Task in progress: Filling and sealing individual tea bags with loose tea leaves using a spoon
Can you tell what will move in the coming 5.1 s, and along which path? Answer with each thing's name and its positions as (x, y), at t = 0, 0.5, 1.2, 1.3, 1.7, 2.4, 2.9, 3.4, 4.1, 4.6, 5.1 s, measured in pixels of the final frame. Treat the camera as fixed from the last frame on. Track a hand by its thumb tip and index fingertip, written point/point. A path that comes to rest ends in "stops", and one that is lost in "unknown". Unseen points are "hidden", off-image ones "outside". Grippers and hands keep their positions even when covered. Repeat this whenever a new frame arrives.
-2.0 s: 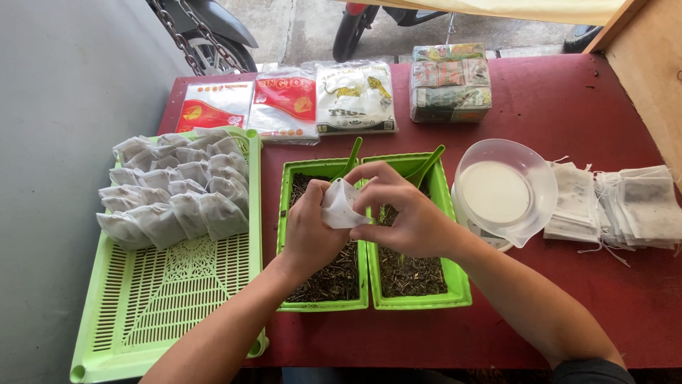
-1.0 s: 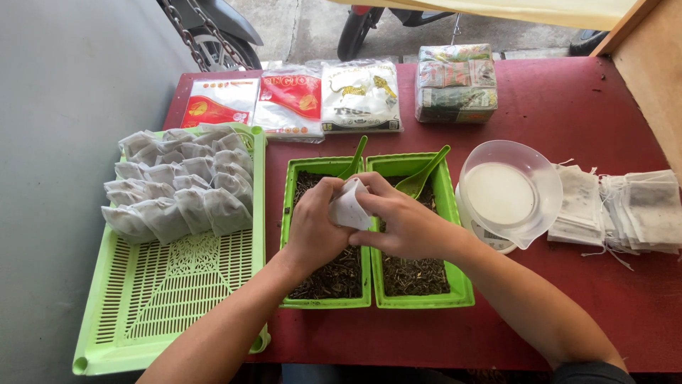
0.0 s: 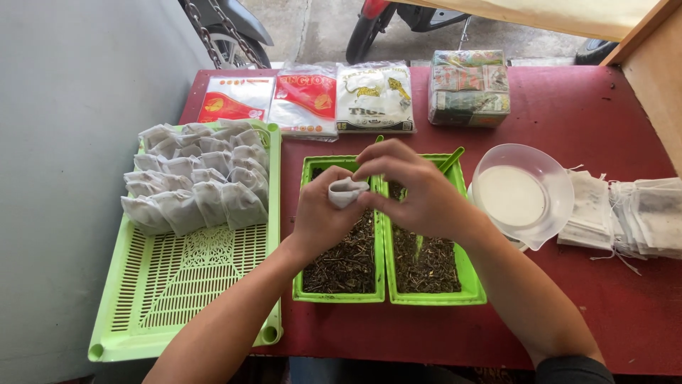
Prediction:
white drawstring tea bag: (346, 194) (331, 183) (297, 173) (289, 171) (281, 171) (283, 172) (288, 170) (297, 173) stops
green plastic soup spoon: (377, 144) (364, 169) (341, 178) (341, 176) (319, 182) (319, 186) (344, 181) (347, 178) (332, 159) (318, 157) (331, 169)
left hand: (368, 196)/(358, 186) (345, 186)/(338, 173) (322, 167)/(312, 165) (315, 162)/(305, 160) (307, 160)/(298, 160) (308, 163)/(299, 162) (314, 166)/(304, 162) (320, 169)/(309, 163) stops
right hand: (357, 196)/(352, 183) (371, 156)/(376, 125) (347, 175)/(346, 170) (347, 170)/(347, 163) (321, 164)/(324, 166) (320, 167)/(327, 165) (344, 160)/(350, 161) (351, 156)/(355, 156) (334, 143)/(336, 140) (331, 168)/(328, 169) (346, 183)/(338, 184)

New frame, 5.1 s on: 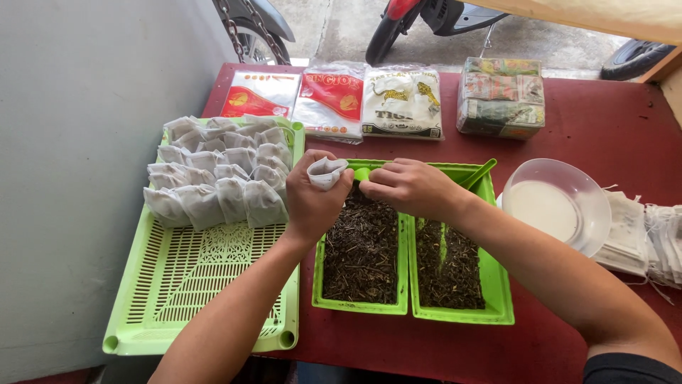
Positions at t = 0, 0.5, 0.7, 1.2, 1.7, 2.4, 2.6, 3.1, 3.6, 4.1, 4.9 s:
white drawstring tea bag: (326, 174) (337, 180) (339, 179) (344, 183) (345, 183) (336, 179) (335, 179) (328, 175) (333, 179) (336, 181) (359, 198)
green plastic soup spoon: (363, 174) (377, 176) (382, 176) (385, 182) (393, 177) (400, 175) (397, 173) (397, 175) (398, 176) (396, 177) (411, 166)
left hand: (351, 171)/(340, 165) (358, 177)/(349, 169) (361, 180)/(353, 173) (367, 185)/(359, 179) (366, 184)/(360, 179) (357, 178)/(352, 174) (357, 178)/(352, 175) (346, 172)/(342, 169) (351, 175)/(348, 171) (349, 178)/(346, 174) (371, 205)/(368, 190)
right hand: (376, 189)/(366, 190) (386, 181)/(379, 177) (388, 168)/(381, 167) (383, 163)/(385, 172) (397, 158)/(395, 167) (413, 149)/(408, 156) (408, 147)/(403, 155) (407, 152)/(403, 158) (407, 151)/(403, 159) (405, 153)/(401, 159) (428, 136)/(422, 145)

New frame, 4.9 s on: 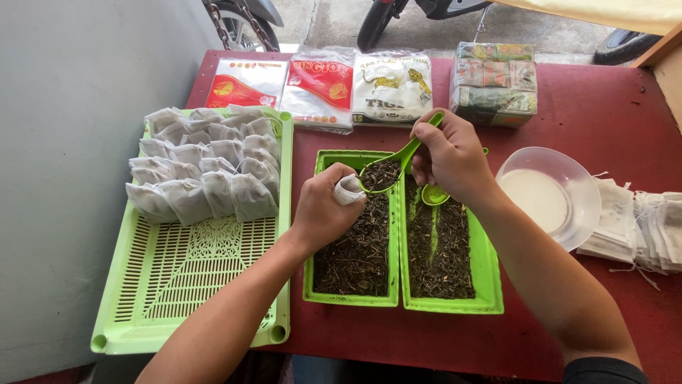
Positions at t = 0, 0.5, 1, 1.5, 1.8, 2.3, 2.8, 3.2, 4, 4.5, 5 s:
white drawstring tea bag: (348, 192) (352, 199) (352, 200) (356, 201) (358, 196) (357, 195) (357, 194) (356, 196) (335, 185) (340, 186) (333, 180)
green plastic soup spoon: (401, 158) (388, 161) (382, 169) (363, 177) (364, 175) (376, 183) (395, 165) (395, 165) (375, 185) (380, 166) (375, 158)
left hand: (360, 198)/(357, 183) (366, 205)/(357, 168) (367, 201)/(358, 160) (371, 206)/(360, 164) (380, 208)/(351, 150) (378, 209)/(366, 189) (376, 210)/(370, 192) (374, 206)/(365, 190) (363, 182)/(345, 176) (361, 189)/(349, 171) (359, 180)/(344, 172)
right hand: (417, 127)/(411, 136) (408, 132)/(400, 142) (395, 143)/(387, 154) (363, 179)/(364, 171) (369, 176)/(367, 167) (382, 190)/(378, 180) (413, 182)/(407, 167) (416, 167)/(411, 159) (379, 161)/(379, 162) (385, 147)/(386, 147) (383, 148)/(382, 143)

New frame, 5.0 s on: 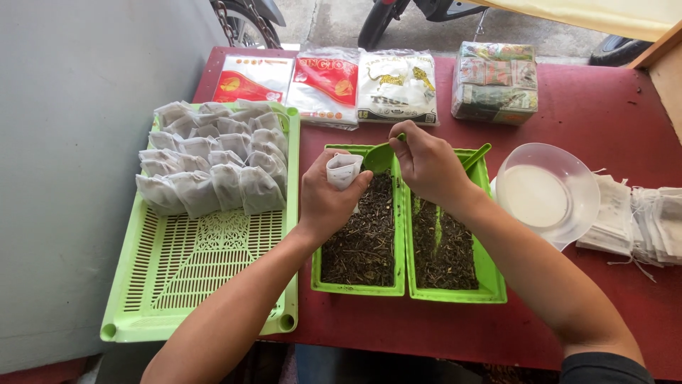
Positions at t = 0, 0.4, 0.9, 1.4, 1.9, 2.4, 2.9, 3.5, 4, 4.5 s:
green plastic soup spoon: (384, 153) (379, 158) (382, 162) (381, 174) (383, 173) (389, 168) (389, 167) (390, 173) (387, 176) (386, 177)
right hand: (392, 143)/(391, 138) (384, 152)/(381, 151) (385, 155)/(382, 154) (381, 160)/(379, 165) (384, 158)/(380, 167) (397, 144)/(393, 154) (400, 144)/(396, 152) (398, 149)/(396, 158) (394, 151)/(392, 160) (392, 151)/(389, 160)

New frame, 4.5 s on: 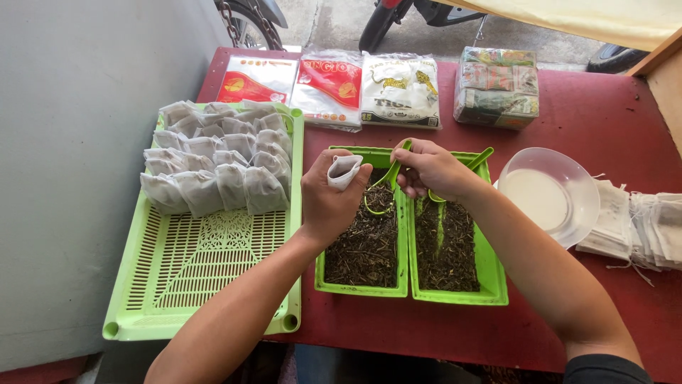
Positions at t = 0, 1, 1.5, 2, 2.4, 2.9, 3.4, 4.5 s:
white drawstring tea bag: (343, 173) (344, 170) (368, 197) (371, 199) (369, 196) stops
green plastic soup spoon: (390, 178) (399, 184) (409, 163) (410, 164) (400, 165) (387, 171) (370, 173) (393, 179)
left hand: (369, 164)/(356, 160) (366, 173)/(355, 158) (386, 207)/(382, 179) (387, 209)/(382, 181) (387, 207)/(378, 175) (388, 205)/(378, 166) (380, 197)/(376, 151) (389, 200)/(381, 182)
right hand: (396, 152)/(392, 161) (402, 154)/(396, 166) (422, 132)/(416, 142) (430, 133)/(421, 147) (414, 142)/(404, 153) (390, 160)/(388, 162) (375, 181)/(371, 176) (403, 186)/(394, 174)

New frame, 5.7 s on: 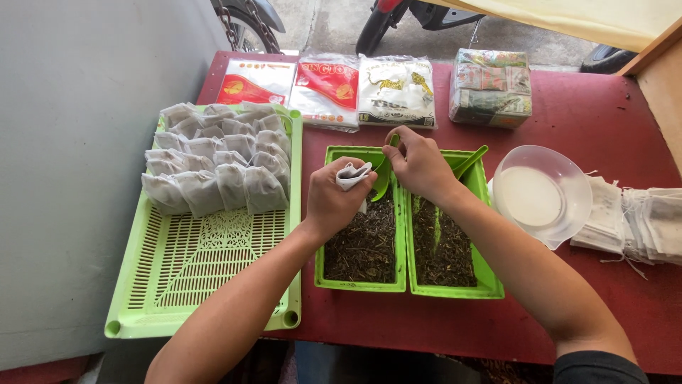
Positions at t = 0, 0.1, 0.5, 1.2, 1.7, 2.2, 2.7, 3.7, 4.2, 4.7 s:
white drawstring tea bag: (354, 178) (355, 179) (360, 179) (457, 213) (439, 202) (442, 209) (449, 212) (452, 209) stops
left hand: (376, 173)/(370, 171) (377, 176)/(371, 173) (385, 180)/(380, 176) (459, 242)/(452, 208) (447, 225)/(443, 210) (448, 227)/(444, 215) (461, 217)/(463, 188) (449, 228)/(446, 191) (451, 222)/(447, 208) (455, 229)/(447, 211)
right hand: (386, 149)/(385, 145) (383, 155)/(388, 138) (389, 168)/(388, 150) (462, 192)/(460, 187) (456, 215)/(460, 186) (454, 212)/(460, 204) (462, 212)/(462, 211) (466, 209)/(467, 205) (458, 208)/(461, 210) (464, 207)/(462, 205)

